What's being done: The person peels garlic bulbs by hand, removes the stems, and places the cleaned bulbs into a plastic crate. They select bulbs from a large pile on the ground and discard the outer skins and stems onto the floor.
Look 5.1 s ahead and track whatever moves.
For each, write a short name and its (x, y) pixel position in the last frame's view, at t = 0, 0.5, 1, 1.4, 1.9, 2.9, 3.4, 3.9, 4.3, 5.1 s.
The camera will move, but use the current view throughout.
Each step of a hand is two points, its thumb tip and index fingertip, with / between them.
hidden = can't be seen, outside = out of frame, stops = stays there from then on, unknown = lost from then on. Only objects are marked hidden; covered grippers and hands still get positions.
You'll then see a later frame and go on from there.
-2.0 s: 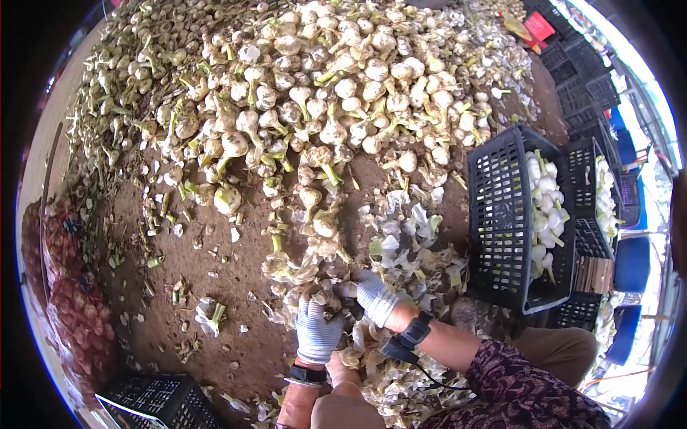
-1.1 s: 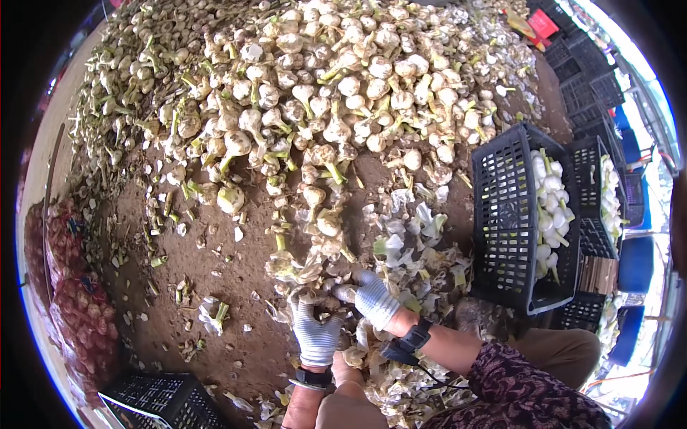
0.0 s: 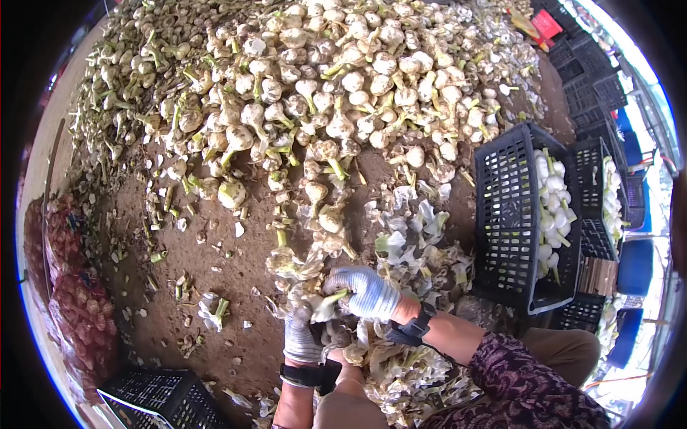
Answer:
garlic bulb with green stem: (321, 310) (320, 297) (323, 307) (339, 313) (323, 298) (326, 310) (324, 308) (324, 304) (332, 304) (335, 297)
left hand: (299, 305)/(326, 301) (313, 303)/(314, 285) (311, 306)/(313, 290) (328, 310)/(333, 300) (308, 303)/(308, 293) (311, 308)/(316, 298) (317, 303)/(313, 296) (309, 303)/(312, 292) (309, 302)/(303, 288) (321, 309)/(321, 302)
right hand: (345, 295)/(328, 286) (356, 285)/(350, 273) (340, 301)/(336, 287) (337, 274)/(326, 260) (354, 293)/(347, 275) (337, 295)/(330, 285) (344, 306)/(338, 299) (343, 289)/(329, 261) (349, 292)/(339, 282) (342, 286)/(337, 281)

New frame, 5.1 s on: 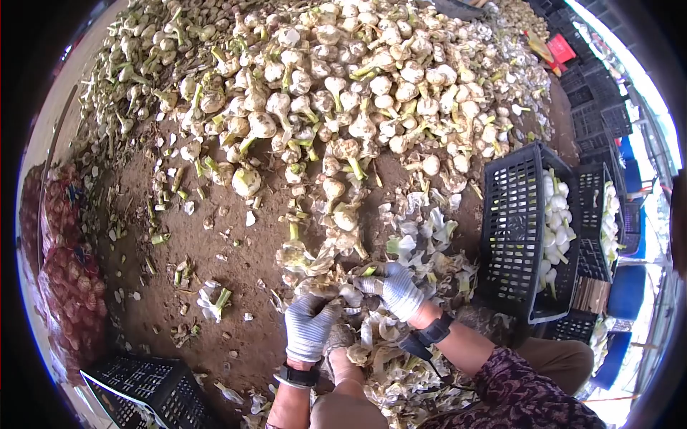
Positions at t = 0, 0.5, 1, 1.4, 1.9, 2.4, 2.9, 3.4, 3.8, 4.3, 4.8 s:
garlic bulb with green stem: (350, 294) (349, 293) (363, 287) (365, 306) (315, 325) hidden hidden hidden hidden (323, 332) (332, 333)
garlic bulb with green stem: (346, 217) (346, 217) (346, 217) (346, 217) (343, 215) (339, 244) (325, 277) (324, 292) (325, 293) (328, 304) (329, 299)
left hand: (335, 305)/(335, 298) (348, 310)/(344, 301) (307, 310)/(293, 312) (291, 287)/(301, 295) (315, 297)/(318, 295) (315, 295)/(314, 291) (329, 300)/(311, 272) (333, 304)/(314, 279) (350, 314)/(331, 291) (328, 316)/(320, 285) (339, 310)/(325, 288)
right hand: (359, 282)/(353, 277) (355, 280)/(351, 277) (377, 269)/(370, 274) (368, 289)/(359, 285) (343, 223)/(344, 199) (348, 247)/(354, 228) (335, 272)/(328, 263) (382, 251)/(382, 228) (341, 284)/(336, 267) (347, 301)/(332, 271) (347, 303)/(335, 280)

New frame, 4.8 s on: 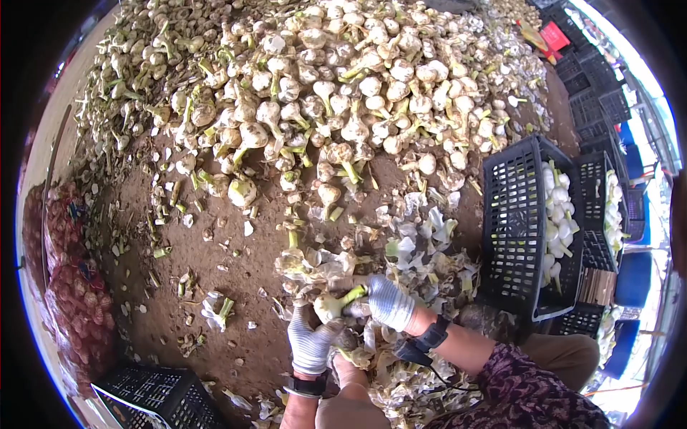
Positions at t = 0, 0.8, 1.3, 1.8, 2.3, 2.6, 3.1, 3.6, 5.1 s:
garlic bulb with green stem: (331, 340) (345, 339) (322, 355) hidden hidden hidden hidden hidden hidden
garlic bulb with green stem: (327, 307) (338, 304) (370, 275) (390, 300) (624, 191) hidden hidden hidden hidden
garlic bulb with short stem: (328, 194) (328, 194) (328, 194) (328, 194) (326, 191) (325, 189) (323, 186) (313, 257) (312, 270)
left hand: (337, 317)/(323, 295) (348, 313)/(343, 299) (318, 333)/(304, 313) (336, 293)/(327, 279) (362, 298)/(341, 279) (413, 357)/(418, 349) (341, 300)/(343, 280) (318, 266)/(302, 245) (284, 261)/(310, 259)
right hand: (345, 310)/(332, 287) (360, 298)/(353, 292) (382, 260)/(372, 264) (371, 319)/(356, 294) (622, 202)/(621, 191) (551, 176)/(546, 163) (331, 203)/(320, 196) (324, 249)/(322, 235) (337, 267)/(315, 244)

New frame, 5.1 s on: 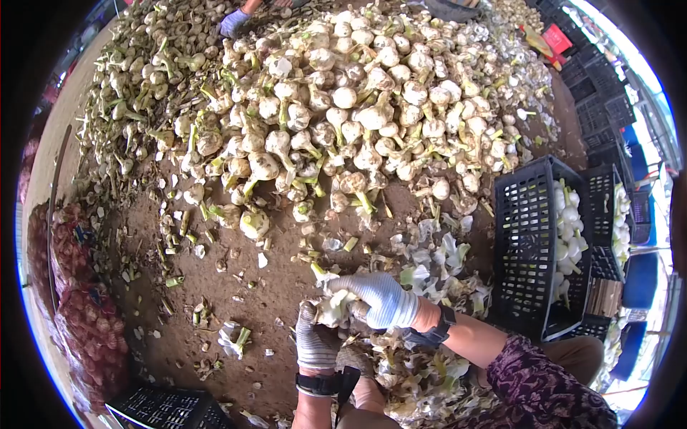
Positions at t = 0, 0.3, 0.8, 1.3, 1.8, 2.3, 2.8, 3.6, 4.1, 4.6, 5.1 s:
garlic bulb with short stem: (332, 309) (328, 304) (328, 303) (348, 299) (353, 285) (353, 298) (358, 311) (368, 309) (369, 313) stops
left hand: (304, 303)/(328, 296) (338, 310)/(323, 293) (324, 306)/(328, 298) (338, 309)/(325, 299) (343, 321)/(333, 305) (352, 319)/(342, 301) (346, 318)/(352, 307) (361, 324)/(352, 307) (359, 324)/(355, 312) (367, 328)/(359, 318) (374, 331)/(360, 305)
right hand: (356, 305)/(333, 285) (345, 306)/(333, 281) (365, 292)/(358, 272) (365, 282)/(359, 279) (369, 269)/(367, 273) (368, 280)/(364, 281) (368, 313)/(366, 300) (381, 294)/(377, 292) (380, 301)/(378, 301) (382, 297)/(378, 296) (377, 302)/(373, 299)

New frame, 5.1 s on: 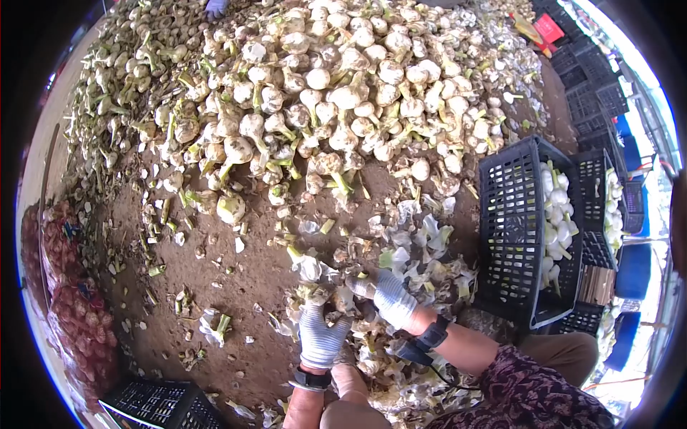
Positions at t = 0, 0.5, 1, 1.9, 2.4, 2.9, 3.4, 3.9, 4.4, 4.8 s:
garlic bulb with short stem: (342, 297) (336, 303) (332, 310) (318, 322) (303, 323) (311, 318) (336, 283) (334, 304) (317, 321) (334, 317)
garlic bulb with thick stem: (420, 169) (420, 169) (420, 169) (420, 169) (420, 169) (420, 169) (357, 235) (332, 288) (331, 308) (332, 300)
left hand: (350, 315)/(334, 288) (325, 305)/(329, 294) (306, 298)/(329, 294) (295, 307)/(321, 298) (275, 309)/(301, 293) (307, 297)/(305, 289) (354, 284)/(344, 277) (355, 303)/(319, 275) (341, 311)/(324, 292) (338, 314)/(322, 295)
right hand: (351, 284)/(347, 282) (350, 300)/(339, 277) (352, 306)/(335, 279) (361, 330)/(351, 323) (355, 294)/(337, 264) (398, 202)/(388, 175) (364, 236)/(355, 223) (338, 283)/(338, 257) (348, 290)/(338, 263) (343, 292)/(339, 258)

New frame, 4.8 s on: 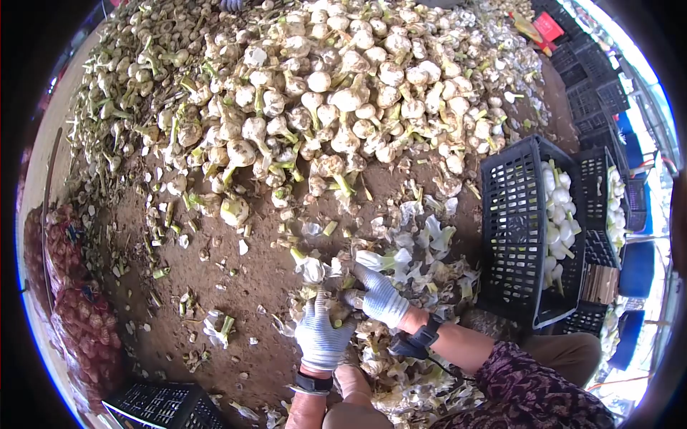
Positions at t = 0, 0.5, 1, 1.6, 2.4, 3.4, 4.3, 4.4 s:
garlic bulb with short stem: (337, 317) (334, 335) (333, 336) (337, 330) (385, 291) hidden hidden hidden
garlic bulb with thick stem: (335, 301) (337, 311) (334, 309) (346, 303) (406, 277) hidden hidden hidden
dirty brownish garlic bulb: (450, 186) (450, 186) (450, 186) (450, 186) (450, 186) (450, 186) (337, 278) (335, 285)
left hand: (341, 315)/(326, 296) (325, 311)/(329, 293) (321, 311)/(334, 299) (342, 314)/(326, 293) (301, 299)/(304, 291) (407, 371)/(413, 366) (340, 284)/(329, 263) (344, 289)/(329, 265)
right hand: (346, 293)/(342, 259) (348, 298)/(340, 263) (353, 296)/(344, 287) (363, 283)/(355, 277) (403, 273)/(396, 267) (591, 166)/(589, 149) (357, 272)/(353, 249) (354, 276)/(351, 248)

